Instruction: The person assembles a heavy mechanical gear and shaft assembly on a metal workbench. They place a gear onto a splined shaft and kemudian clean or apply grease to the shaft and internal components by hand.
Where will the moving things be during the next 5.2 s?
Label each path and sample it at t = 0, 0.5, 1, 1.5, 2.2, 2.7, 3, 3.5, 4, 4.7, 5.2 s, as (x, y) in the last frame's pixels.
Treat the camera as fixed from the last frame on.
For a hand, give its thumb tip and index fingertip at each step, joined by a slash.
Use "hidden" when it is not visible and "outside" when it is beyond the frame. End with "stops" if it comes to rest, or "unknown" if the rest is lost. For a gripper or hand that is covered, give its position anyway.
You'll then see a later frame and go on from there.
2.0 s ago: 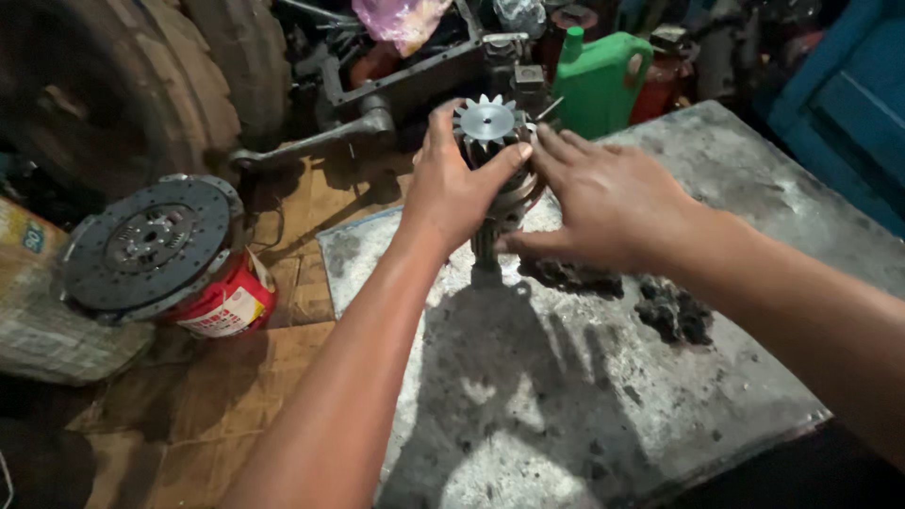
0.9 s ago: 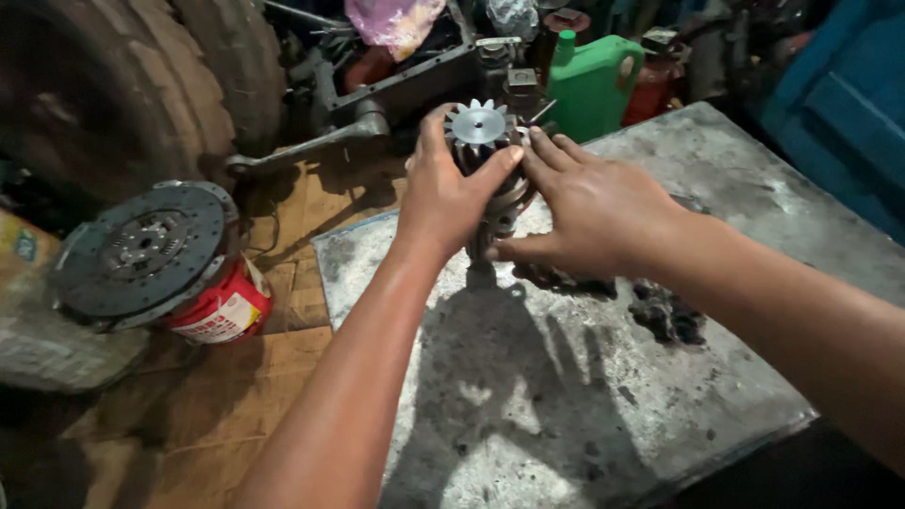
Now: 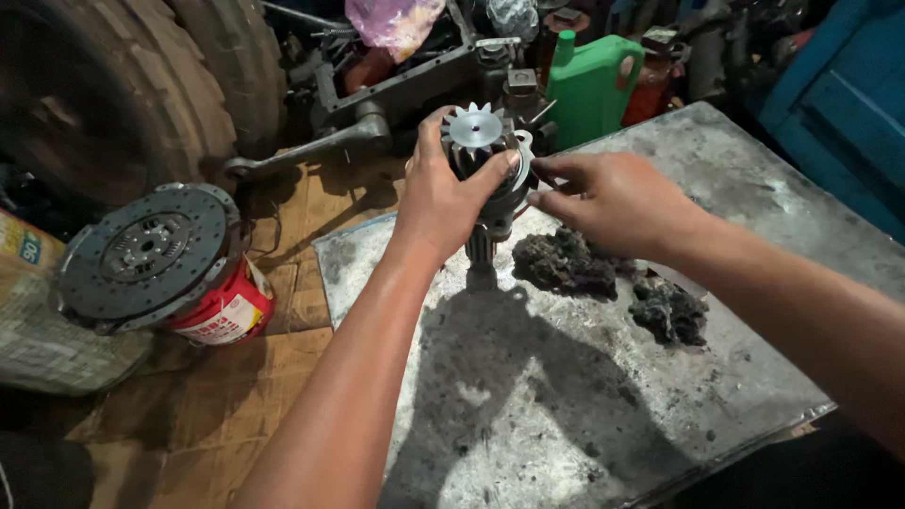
small folded piece of sandpaper: (549, 175) (532, 139) (519, 138) (519, 143) (533, 147) hidden hidden hidden hidden hidden hidden
right hand: (529, 203)/(537, 162) (534, 143)/(538, 141) (527, 136)/(537, 140) (535, 150)/(537, 152) (527, 157)/(545, 149) (518, 202)/(519, 180) (527, 192)/(527, 171) (537, 198)/(528, 182) (536, 195)/(531, 177) (530, 204)/(516, 194) (538, 210)/(522, 199)

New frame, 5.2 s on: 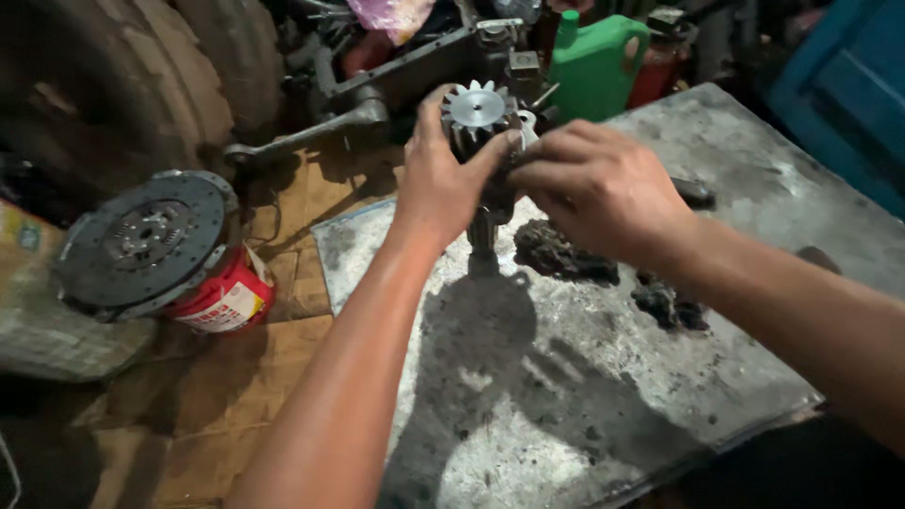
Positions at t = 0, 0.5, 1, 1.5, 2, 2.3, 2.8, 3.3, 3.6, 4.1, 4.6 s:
pinion gear shaft with bearing housing: (484, 154) (481, 155) (483, 155) (478, 155) (478, 154) (479, 155) (478, 153) (476, 153) (487, 156) (468, 149) (475, 202)
left hand: (512, 139)/(448, 85) (511, 138)/(448, 85) (511, 143)/(446, 89) (507, 154)/(443, 89) (513, 154)/(447, 82) (507, 157)/(452, 91) (517, 153)/(450, 90) (512, 148)/(446, 86) (516, 151)/(449, 84) (494, 145)/(428, 85) (496, 205)/(432, 151)
right hand: (534, 192)/(517, 181) (532, 188)/(516, 176) (536, 170)/(525, 151) (467, 174)/(471, 101) (461, 197)/(466, 97) (464, 176)/(472, 81) (455, 184)/(466, 87) (452, 176)/(470, 86) (483, 117)/(511, 38) (560, 67)/(586, 13) (544, 50)/outside

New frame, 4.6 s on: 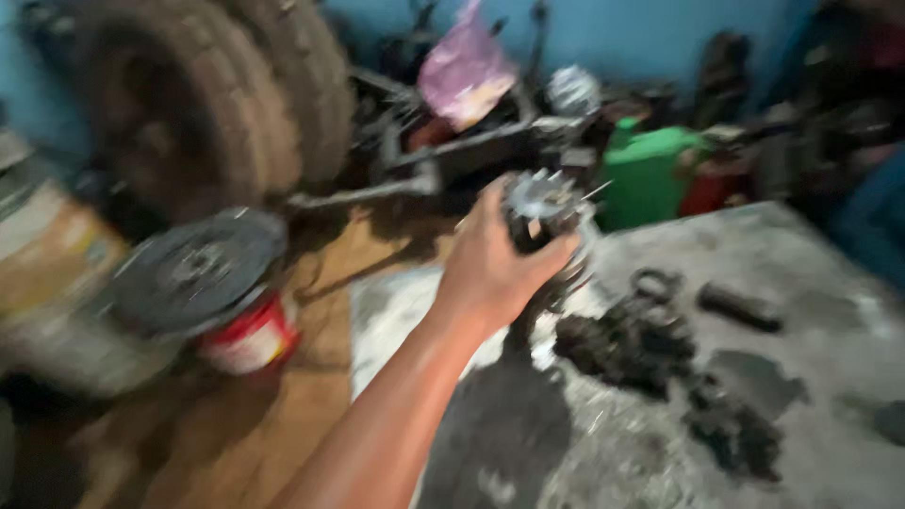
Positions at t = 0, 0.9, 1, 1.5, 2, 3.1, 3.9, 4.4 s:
pinion gear shaft with bearing housing: (546, 240) (574, 190) (576, 191) (565, 180) (578, 172) (568, 198) (555, 220) (555, 202)
left hand: (569, 247)/(508, 180) (606, 196)/(540, 123) (607, 196)/(543, 123) (610, 191)/(546, 109) (613, 164)/(555, 106) (594, 180)/(559, 126) (584, 173)/(559, 122) (582, 184)/(549, 136)
right hand: (662, 92)/(692, 21) (663, 118)/(680, 38) (657, 109)/(674, 32) (551, 204)/(554, 113) (567, 209)/(582, 108) (553, 219)/(582, 141) unknown

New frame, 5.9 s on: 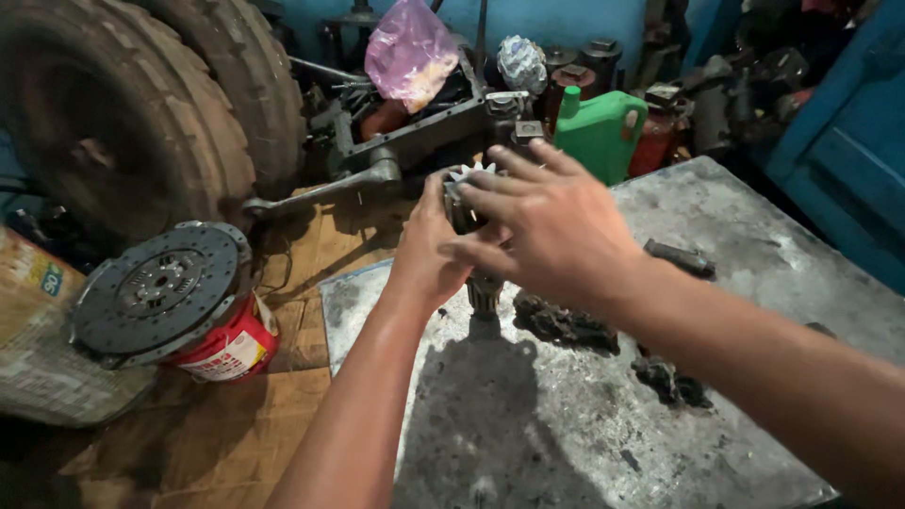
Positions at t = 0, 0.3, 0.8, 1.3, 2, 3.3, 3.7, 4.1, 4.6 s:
left hand: (508, 227)/(460, 174) (505, 224)/(460, 174) (505, 220)/(452, 169) (503, 224)/(461, 167) (501, 205)/(468, 146) (502, 208)/(479, 164) (507, 211)/(453, 139) (504, 216)/(429, 135) (507, 210)/(424, 136)
right hand: (456, 251)/(471, 182) (457, 248)/(467, 182) (456, 246)/(470, 182) (453, 237)/(472, 176) (487, 190)/(475, 144) (483, 163)/(466, 136) (486, 173)/(473, 145) (478, 189)/(472, 155) (471, 185)/(463, 154)

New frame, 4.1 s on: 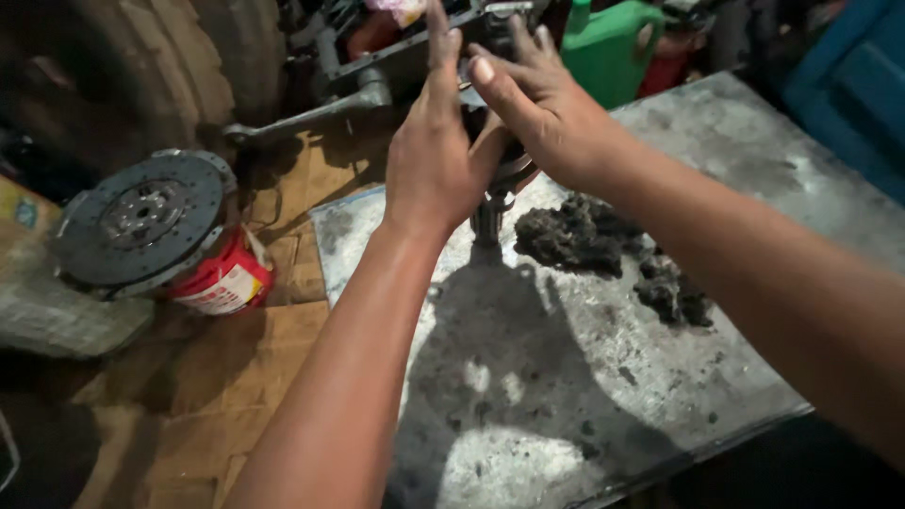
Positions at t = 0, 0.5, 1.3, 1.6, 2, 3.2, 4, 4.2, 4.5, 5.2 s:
large greasy black rag: (573, 238) (573, 238) (573, 238) (573, 238) (573, 238) (573, 238) (648, 140) (699, 85) stops
small greasy black rag: (672, 293) (672, 293) (672, 293) (672, 293) (672, 293) (672, 293) (672, 293) (672, 293) (663, 260) (695, 117)
left hand: (509, 119)/(426, 13) (512, 113)/(421, 14) (511, 107)/(431, 11) (499, 109)/(435, 13) (502, 122)/(421, 24) (509, 148)/(461, 49) (508, 138)/(473, 62) (505, 136)/(470, 62) (504, 137)/(471, 60) (508, 149)/(459, 68)
right hand: (481, 84)/(473, 49) (474, 78)/(463, 48) (495, 60)/(470, 50) (472, 91)/(473, 48) (460, 155)/(477, 65) (495, 88)/(493, 5) (659, 151)/(666, 125) (667, 180)/(677, 153) (649, 264)/(650, 249) (454, 159)/(463, 35)

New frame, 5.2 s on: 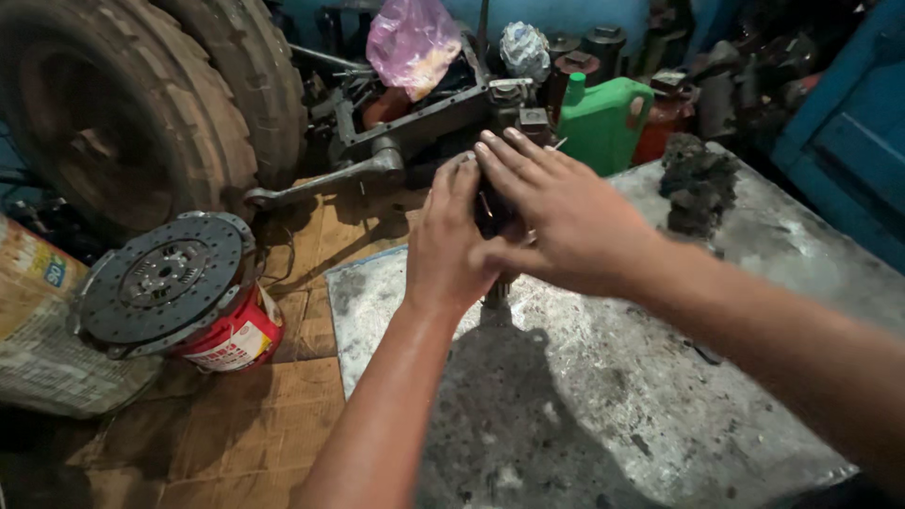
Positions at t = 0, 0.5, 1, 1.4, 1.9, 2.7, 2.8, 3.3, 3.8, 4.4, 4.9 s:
pinion gear shaft with bearing housing: (495, 219) (490, 210) (495, 206) (494, 211) (493, 215) (511, 221) (509, 221) (507, 223) (501, 243) (501, 226) (499, 220)
left hand: (525, 225)/(480, 155) (524, 221)/(453, 140) (527, 219)/(460, 149) (532, 221)/(466, 148) (482, 158)/(478, 138) (571, 178)/(519, 175) (573, 181)/(526, 172) (561, 177)/(520, 173) (549, 155)/(511, 149) (501, 184)/(483, 158) (519, 247)/(453, 151)
right hand: (478, 239)/(484, 130) (462, 252)/(475, 154) (468, 243)/(473, 143) (474, 243)/(483, 150) (487, 245)/(498, 154) (514, 250)/(529, 197) (514, 252)/(531, 201) (504, 260)/(525, 206) (501, 265)/(514, 221) (490, 265)/(488, 167) (497, 272)/(483, 159)

